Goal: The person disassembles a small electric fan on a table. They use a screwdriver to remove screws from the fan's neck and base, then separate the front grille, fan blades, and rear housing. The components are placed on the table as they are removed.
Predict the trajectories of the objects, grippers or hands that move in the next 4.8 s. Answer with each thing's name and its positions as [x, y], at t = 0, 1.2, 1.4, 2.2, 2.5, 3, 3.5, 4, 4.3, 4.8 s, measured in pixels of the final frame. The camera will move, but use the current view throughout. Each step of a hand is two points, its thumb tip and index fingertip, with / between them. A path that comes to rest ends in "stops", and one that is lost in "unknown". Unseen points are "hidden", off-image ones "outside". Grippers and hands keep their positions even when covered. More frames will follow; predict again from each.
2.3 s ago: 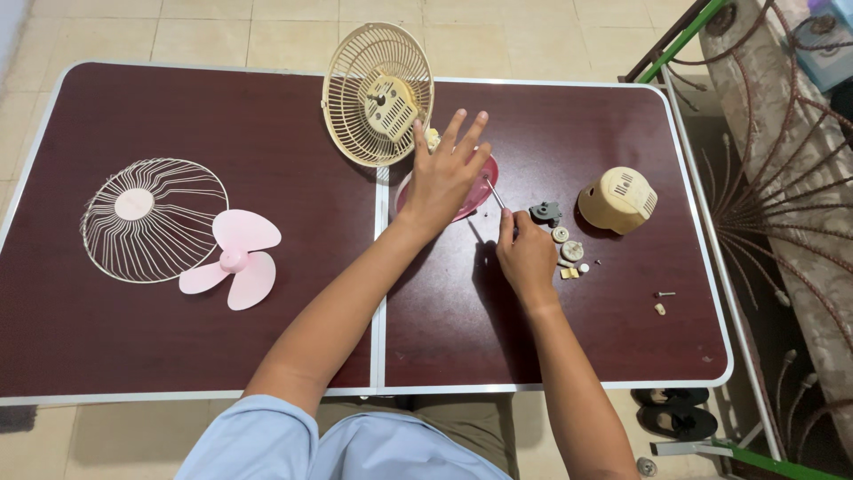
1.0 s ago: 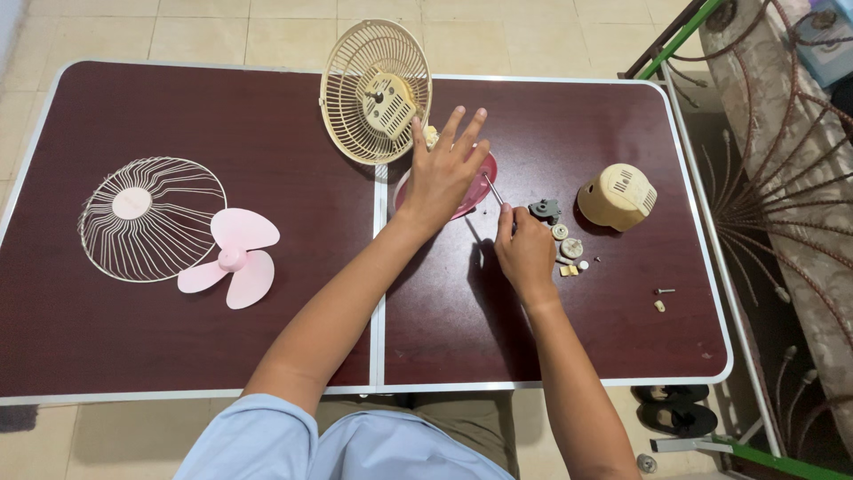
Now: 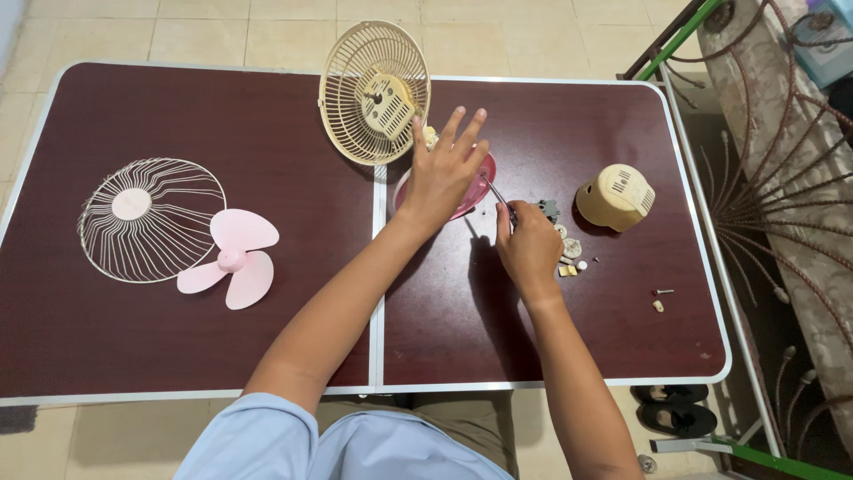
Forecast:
purple-handled screwdriver: [507, 208] [512, 216] [519, 226] [517, 225] hidden hidden hidden hidden hidden hidden
left hand: [471, 164]/[480, 143] [460, 166]/[476, 140] [456, 164]/[470, 143] [457, 159]/[470, 142] [463, 170]/[470, 146] stops
right hand: [501, 204]/[509, 209] [505, 217]/[516, 214] [512, 227]/[524, 227] [500, 216]/[514, 211] [489, 194]/[491, 186] [480, 181]/[484, 180] [480, 183]/[483, 178] [476, 185]/[482, 176] [477, 184]/[482, 178] [482, 181]/[487, 177]

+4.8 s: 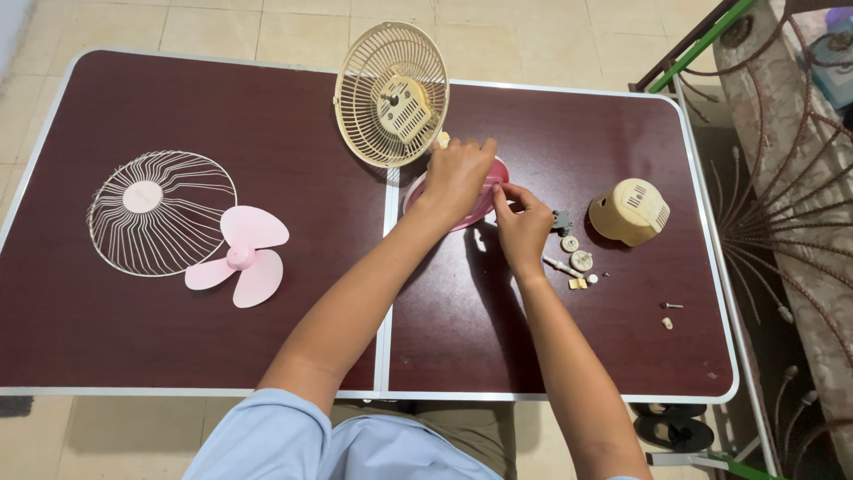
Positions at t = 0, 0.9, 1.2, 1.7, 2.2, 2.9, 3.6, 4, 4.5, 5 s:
purple-handled screwdriver: hidden [534, 247] [534, 247] [534, 247] [534, 247] [534, 247] [534, 234] [543, 226] [532, 210] [530, 207]
left hand: [483, 175]/[482, 155] [474, 174]/[472, 157] [469, 174]/[472, 156] [475, 167]/[478, 150] [477, 165]/[476, 145] [479, 168]/[476, 145] [471, 160]/[483, 145] stops
right hand: [496, 188]/[501, 184] [495, 184]/[491, 191] [493, 182]/[489, 193] [499, 173]/[493, 179] [497, 171]/[491, 174] [497, 171]/[492, 178] [529, 241]/[548, 235] [539, 233]/[552, 232] [534, 214]/[535, 202] [534, 211]/[533, 198]

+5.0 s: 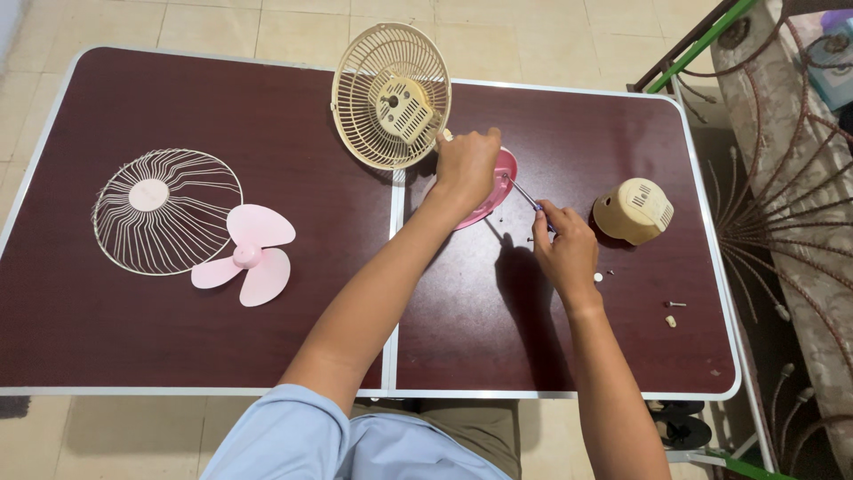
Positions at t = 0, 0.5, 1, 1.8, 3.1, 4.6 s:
right hand: [539, 212]/[538, 200] [532, 206]/[539, 202] [530, 210]/[539, 202] [527, 208]/[535, 200] [526, 211]/[528, 198] [513, 192]/[514, 191]

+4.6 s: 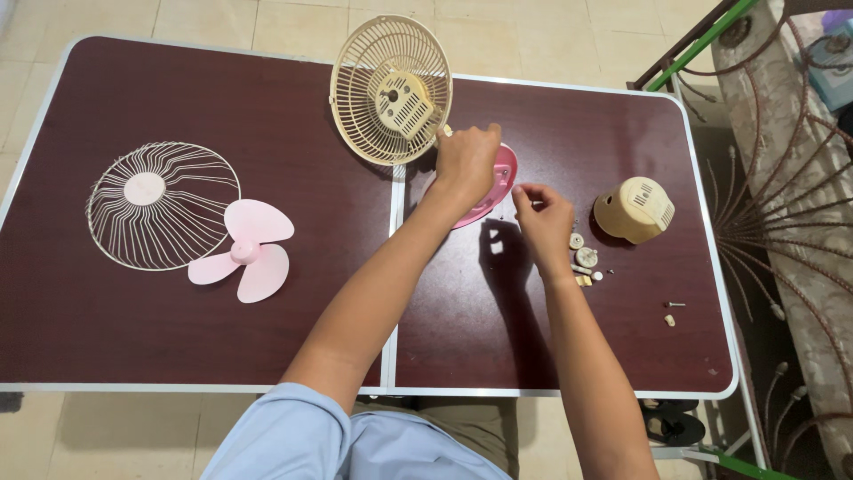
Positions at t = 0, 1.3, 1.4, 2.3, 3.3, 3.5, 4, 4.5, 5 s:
purple-handled screwdriver: hidden hidden hidden hidden [542, 226] [541, 227] [541, 212] [538, 205] [538, 186]
left hand: [479, 161]/[488, 144] [491, 162]/[489, 143] [493, 169]/[487, 144] [492, 162]/[487, 144] [487, 162]/[491, 140] [490, 166]/[493, 149] [493, 171]/[491, 157] stops
right hand: [516, 189]/[517, 189] [505, 164]/[502, 172] [505, 164]/[502, 172] [505, 163]/[505, 173] [531, 226]/[548, 221] [537, 229]/[546, 222] [541, 212]/[544, 205] [534, 203]/[536, 195] [536, 181]/[544, 190]

